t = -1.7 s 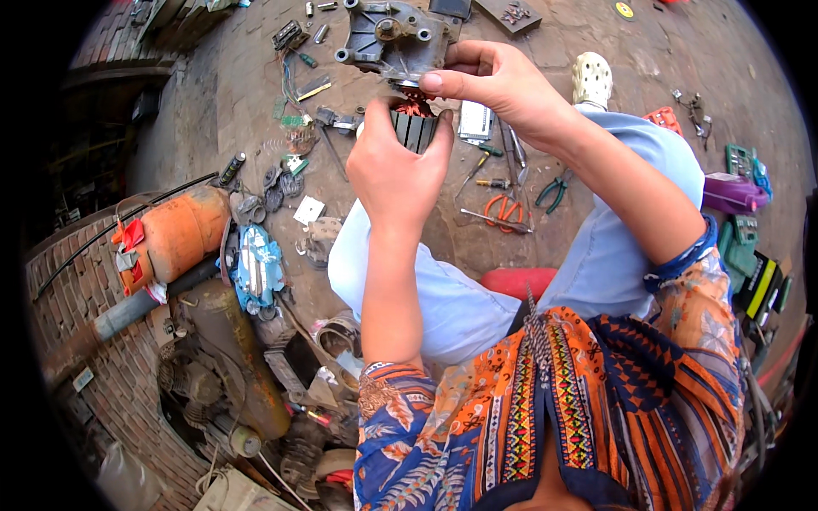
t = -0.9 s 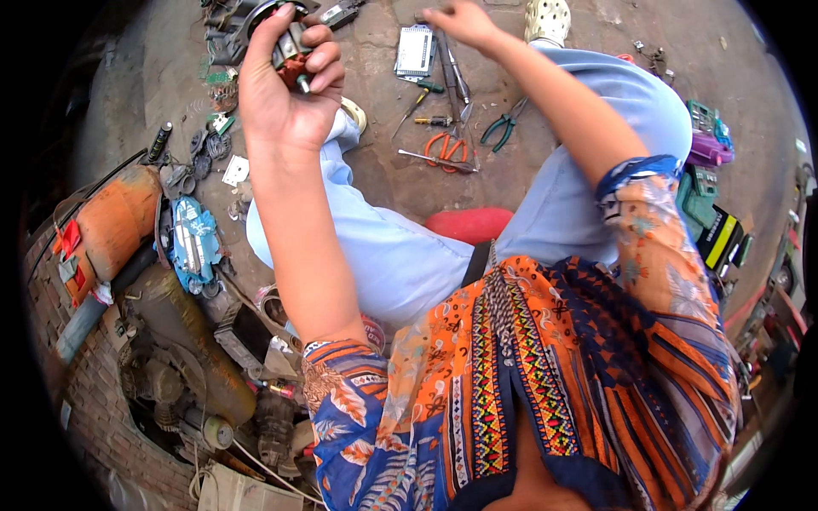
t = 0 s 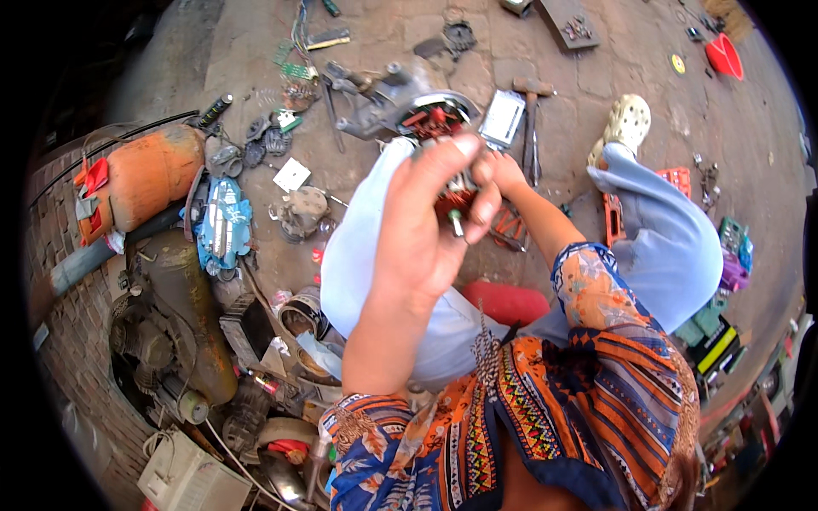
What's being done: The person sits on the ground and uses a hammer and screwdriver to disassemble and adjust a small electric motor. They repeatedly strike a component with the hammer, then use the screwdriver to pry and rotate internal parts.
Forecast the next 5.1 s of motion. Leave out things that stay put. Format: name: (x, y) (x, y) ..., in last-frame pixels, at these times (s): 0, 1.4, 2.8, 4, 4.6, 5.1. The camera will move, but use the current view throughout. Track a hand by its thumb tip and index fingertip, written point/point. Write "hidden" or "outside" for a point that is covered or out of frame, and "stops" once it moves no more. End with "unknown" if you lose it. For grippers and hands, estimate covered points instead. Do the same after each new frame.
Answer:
small electric motor with copper armature and metal gear housing: (428, 121) (422, 124) (424, 126) (416, 122) (478, 146) (508, 134)
bent-tip screwdriver with black and yellow handle: hidden (570, 182) (535, 189) (538, 172) (542, 101) (583, 76)
left hand: (458, 138)/(484, 143) (489, 185)/(485, 165) (488, 185)/(475, 175) (407, 177)/(476, 149) (415, 241)/(491, 221) (484, 182)/(526, 174)
right hand: (487, 173)/(484, 166) (573, 205)/(572, 183) (538, 209)/(551, 226) (538, 194)/(561, 188) (554, 126)/(512, 149) (559, 108)/(538, 134)

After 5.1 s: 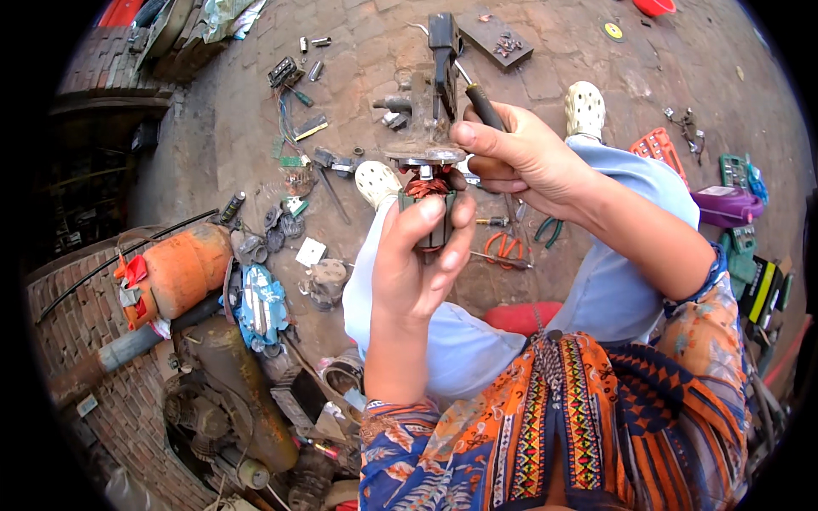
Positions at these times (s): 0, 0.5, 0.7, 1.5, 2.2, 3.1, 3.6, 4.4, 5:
small electric motor with copper armature and metal gear housing: (428, 156) (395, 174) (404, 178) (424, 189) (424, 192) (430, 198) (456, 227) (484, 250) (458, 225)
bent-tip screwdriver with black and yellow handle: (470, 86) (505, 98) (508, 136) (504, 177) (501, 185) (475, 204) (491, 203) (486, 198) (463, 117)
left hand: (417, 196)/(458, 180) (407, 204)/(424, 202) (423, 209)/(429, 211) (450, 216)/(444, 215) (451, 219)/(442, 217) (446, 229)/(431, 227) (460, 255)/(444, 246) (480, 283)/(472, 264) (459, 256)/(449, 237)
right hand: (454, 120)/(461, 147) (518, 111)/(520, 97) (522, 148)/(510, 126) (528, 185)/(498, 164) (530, 192)/(498, 173) (516, 209)/(510, 197) (501, 209)/(498, 193) (481, 180)/(501, 164) (470, 102)/(486, 116)

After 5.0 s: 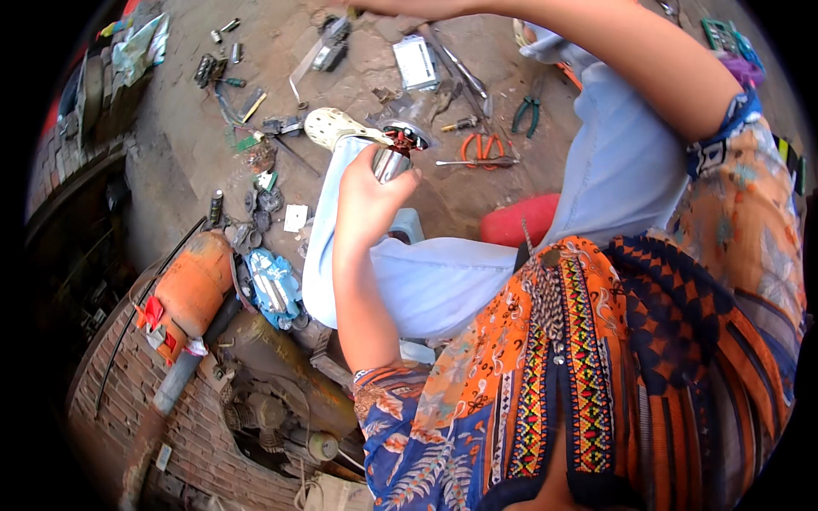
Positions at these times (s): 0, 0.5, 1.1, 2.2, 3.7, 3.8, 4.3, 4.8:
small electric motor with copper armature and metal gear housing: (403, 138) (284, 112) (258, 118) (283, 108) (281, 107) (280, 107) (272, 112) (227, 130)
bent-tip screwdriver with black and yellow handle: (348, 18) (348, 65) (372, 74) (389, 57) (360, 54) (361, 55) (354, 65) (306, 106)
left hand: (412, 173)/(399, 155) (310, 129)/(316, 131) (286, 137)/(304, 132) (313, 141)/(326, 138) (318, 121)/(314, 130) (318, 120)/(313, 129) (312, 120)/(303, 126) (247, 142)/(273, 145)
right hand: outside/(384, 5) (366, 73)/(372, 43) (390, 82)/(388, 53) (395, 68)/(392, 49) (368, 60)/(394, 24) (367, 66)/(402, 29) (357, 74)/(389, 44) (307, 113)/(357, 102)

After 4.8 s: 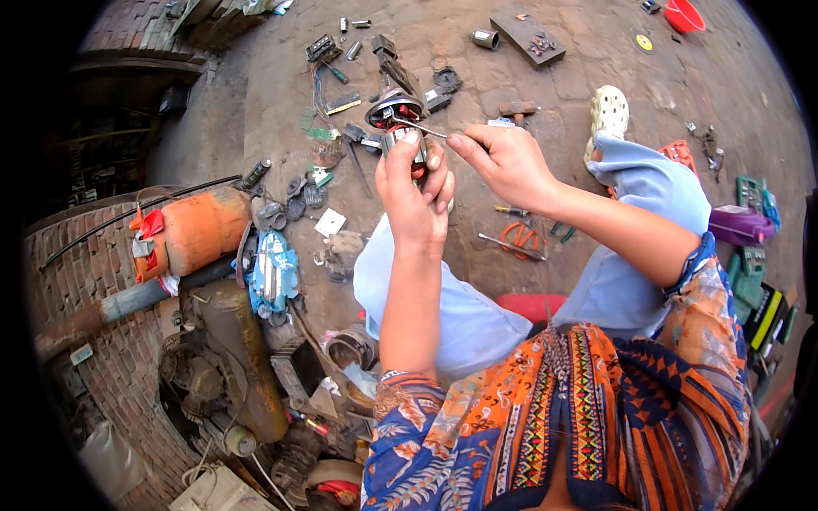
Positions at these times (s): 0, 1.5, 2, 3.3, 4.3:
small electric motor with copper armature and metal gear housing: (396, 115) (417, 120) (419, 120) (418, 126) (397, 120)
bent-tip screwdriver with black and yellow handle: (447, 137) (508, 139) (508, 135) (493, 159) (477, 168)
left hand: (408, 134)/(421, 149) (415, 166)/(443, 146) (418, 165)/(443, 146) (435, 167)/(447, 155) (393, 155)/(432, 155)
right hand: (451, 143)/(480, 156) (511, 139)/(527, 137) (510, 137)/(529, 135) (497, 164)/(519, 170) (475, 146)/(520, 193)

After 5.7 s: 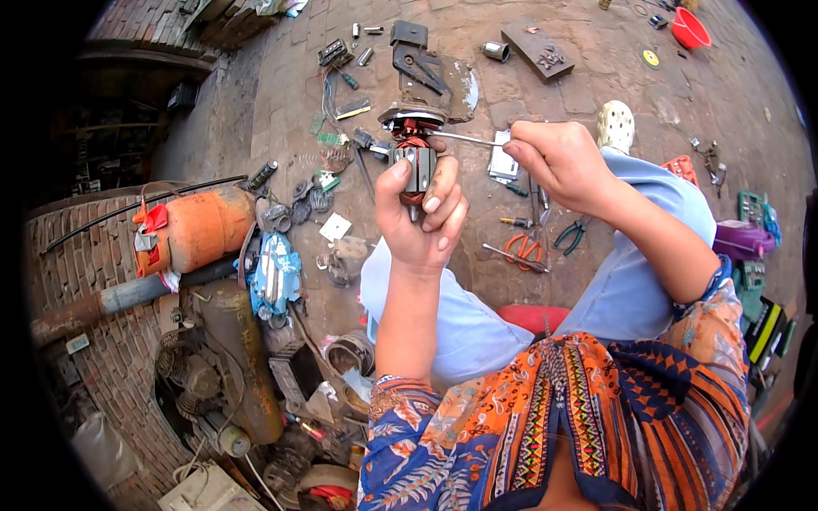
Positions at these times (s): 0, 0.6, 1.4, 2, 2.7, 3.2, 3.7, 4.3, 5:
small electric motor with copper armature and metal gear housing: (415, 121) (418, 121) (417, 122) (434, 125) (410, 119) (430, 129) (433, 109) (453, 98) (464, 107)
bent-tip screwdriver with black and yellow handle: (502, 144) (498, 148) (502, 149) (517, 142) (480, 130) (485, 153) (496, 135) (537, 114) (530, 139)
left hand: (393, 159)/(442, 148) (396, 159)/(444, 146) (426, 163)/(445, 151) (415, 166)/(472, 153) (388, 163)/(451, 150) (451, 152)/(452, 166) (435, 131)/(467, 134) (453, 131)/(485, 121) (455, 139)/(507, 149)
right hand: (504, 152)/(525, 153) (501, 152)/(525, 153) (506, 151)/(531, 157) (502, 153)/(536, 140) (477, 136)/(502, 130) (488, 148)/(526, 181) (490, 139)/(505, 137) (522, 122)/(543, 106) (515, 142)/(527, 138)

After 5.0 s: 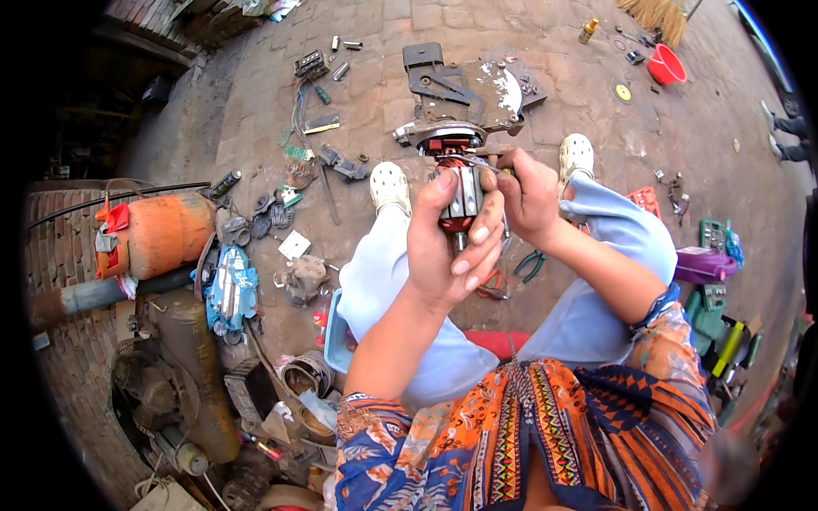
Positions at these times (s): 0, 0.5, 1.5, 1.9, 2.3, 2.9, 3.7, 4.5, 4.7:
small electric motor with copper armature and metal gear housing: (454, 138) (462, 118) (460, 151) (442, 174) (450, 194) (454, 197) (493, 242) (462, 189) (453, 181)
bent-tip screwdriver with black and yellow handle: (505, 171) (540, 147) (504, 92) (531, 134) (524, 184) (518, 193) (505, 216) (558, 165) (551, 190)
left hand: (440, 168)/(491, 182) (470, 153)/(508, 168) (494, 187)/(487, 185) (466, 207)/(455, 209) (462, 229)/(450, 228) (465, 232)/(455, 234) (483, 274)/(467, 256) (473, 225)/(464, 228) (468, 216)/(461, 223)
right hand: (490, 173)/(502, 170) (512, 149)/(533, 145) (476, 97)/(480, 112) (537, 152)/(525, 133) (538, 192)/(520, 177) (543, 199)/(517, 183) (522, 206)/(520, 185) (565, 178)/(545, 150) (562, 198)/(539, 174)

